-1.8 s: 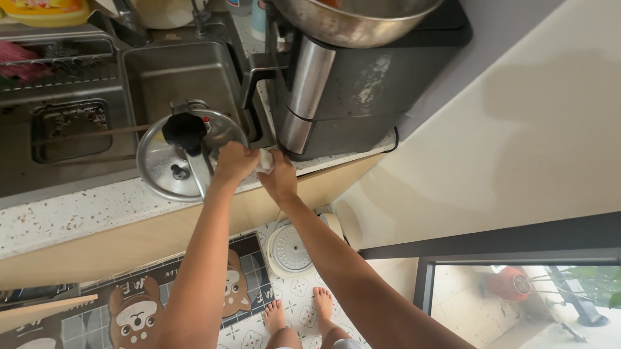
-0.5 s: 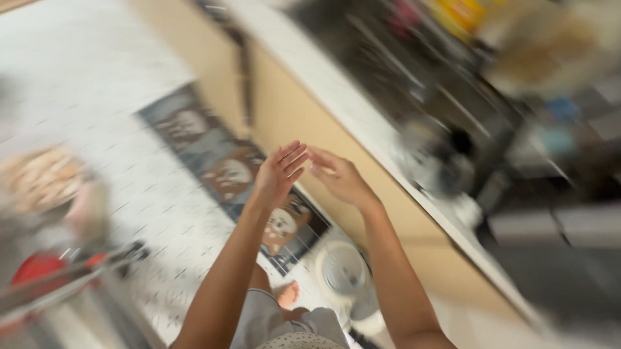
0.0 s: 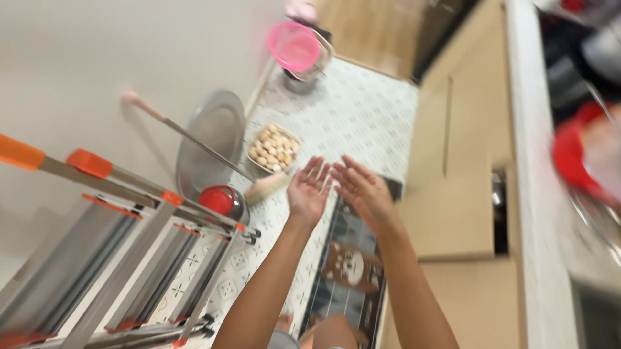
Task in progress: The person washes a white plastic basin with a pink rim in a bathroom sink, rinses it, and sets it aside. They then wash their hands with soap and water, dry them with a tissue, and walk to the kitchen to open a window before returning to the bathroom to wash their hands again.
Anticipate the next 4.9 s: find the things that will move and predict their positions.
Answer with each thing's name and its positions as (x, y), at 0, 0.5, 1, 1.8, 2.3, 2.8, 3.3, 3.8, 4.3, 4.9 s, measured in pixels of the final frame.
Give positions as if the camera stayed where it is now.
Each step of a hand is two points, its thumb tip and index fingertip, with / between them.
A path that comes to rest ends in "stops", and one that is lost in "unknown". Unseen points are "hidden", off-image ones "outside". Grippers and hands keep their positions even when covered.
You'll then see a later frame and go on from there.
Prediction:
left hand: (299, 170)/(315, 158) (256, 75)/(257, 60) outside (444, 146)/(417, 159) outside outside unknown
right hand: (354, 171)/(343, 157) (300, 16)/(279, 41) outside (378, 103)/(379, 136) outside outside unknown

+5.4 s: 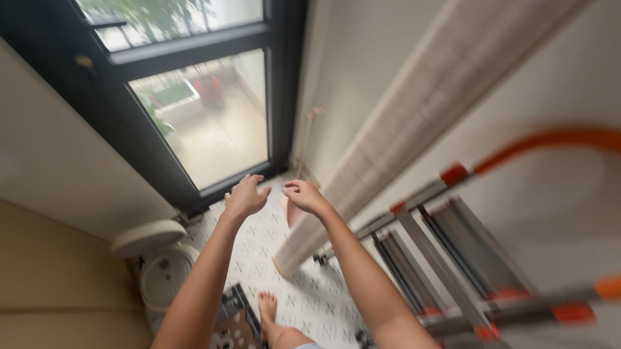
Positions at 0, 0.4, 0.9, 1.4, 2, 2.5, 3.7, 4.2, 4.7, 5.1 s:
left hand: (269, 189)/(259, 176) (282, 296)/(270, 274) outside outside outside outside unknown
right hand: (282, 190)/(284, 186) (296, 310)/(305, 266) outside outside outside outside unknown

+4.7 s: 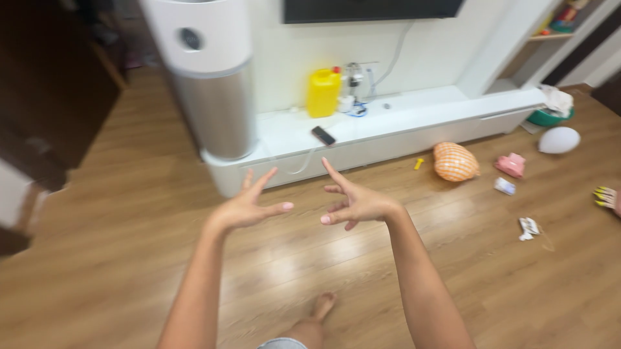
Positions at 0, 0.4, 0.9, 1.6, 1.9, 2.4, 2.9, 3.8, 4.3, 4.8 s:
dark brown wooden door with metal handle: hidden hidden hidden hidden (526, 21) (526, 21) (526, 21) (526, 21) outside outside
left hand: (289, 211)/(274, 169) (454, 124)/(437, 94) (544, 96)/(517, 79) outside outside outside outside/(613, 3) outside outside outside
right hand: (323, 222)/(327, 159) (487, 130)/(480, 90) (579, 92)/(555, 73) outside outside outside outside outside outside outside

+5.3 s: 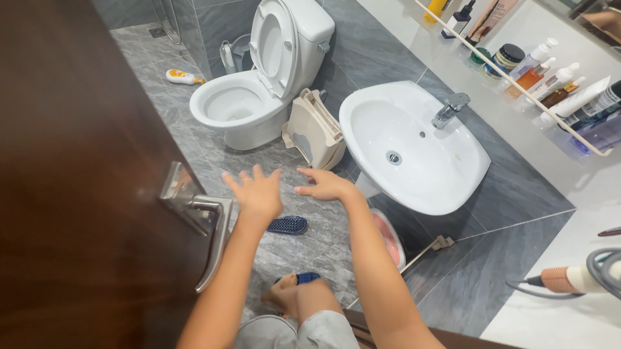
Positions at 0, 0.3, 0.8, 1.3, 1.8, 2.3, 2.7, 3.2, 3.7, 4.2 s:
dark brown wooden door with metal handle: (87, 199) (81, 206) (163, 263) hidden hidden hidden hidden hidden hidden hidden
left hand: (269, 197)/(275, 172) (233, 222)/(223, 214) (216, 240)/(200, 242) (230, 238)/(218, 246) (238, 145)/(230, 149) (383, 110)/(378, 119) (409, 129)/(408, 138) (410, 138)/(413, 147) (408, 142)/(414, 149) (409, 151)/(412, 156)
right hand: (295, 191)/(298, 168) (280, 182)/(278, 160) (285, 129)/(279, 120) (307, 87)/(299, 80) (311, 78)/(308, 74) (423, 102)/(435, 90) (442, 125)/(461, 128) (439, 107)/(458, 108) (441, 108)/(453, 111) (443, 103)/(458, 101)

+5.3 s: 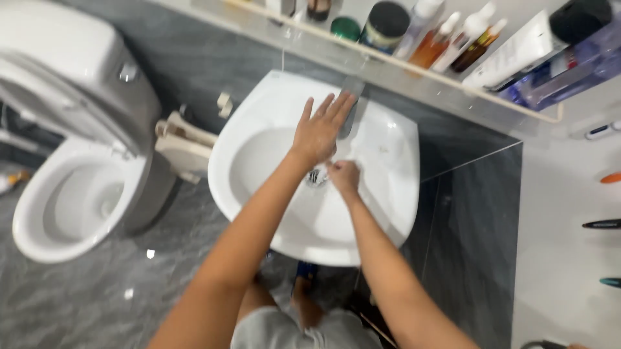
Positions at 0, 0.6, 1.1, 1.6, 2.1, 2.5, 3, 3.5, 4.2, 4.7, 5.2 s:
left hand: (322, 137)/(350, 96) (324, 150)/(342, 111) (330, 155)/(341, 112) (309, 167)/(297, 172) outside unknown
right hand: (325, 167)/(331, 177) (327, 159)/(322, 162) (337, 147)/(333, 147) (323, 168)/(324, 165) outside outside outside (242, 80)/(231, 51) (304, 196)/(309, 176) (302, 182)/(308, 165) (299, 190)/(298, 179)

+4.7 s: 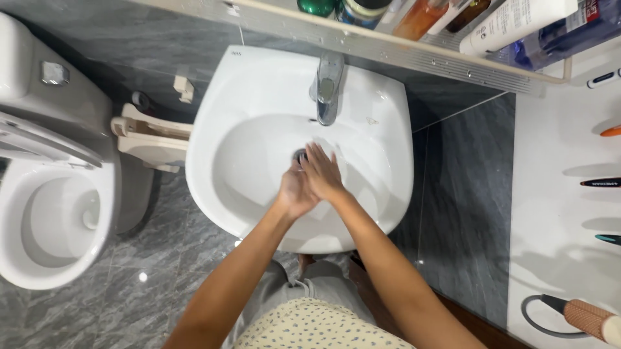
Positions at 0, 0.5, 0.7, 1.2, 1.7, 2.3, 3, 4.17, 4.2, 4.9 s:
left hand: (287, 161)/(315, 159) (304, 168)/(315, 154) (289, 155)/(316, 151) (293, 156)/(313, 152) (305, 151)/(312, 151) (309, 154)/(309, 158) (335, 130)/(328, 120) (322, 133)/(324, 137) stops
right hand: (291, 169)/(293, 148) (289, 177)/(285, 164) (286, 177)/(283, 157) (301, 161)/(303, 158) (311, 150)/(307, 150) (308, 151)/(308, 155) (306, 142)/(309, 131) (318, 145)/(310, 143) (318, 144)/(311, 143) (316, 140)/(311, 136)

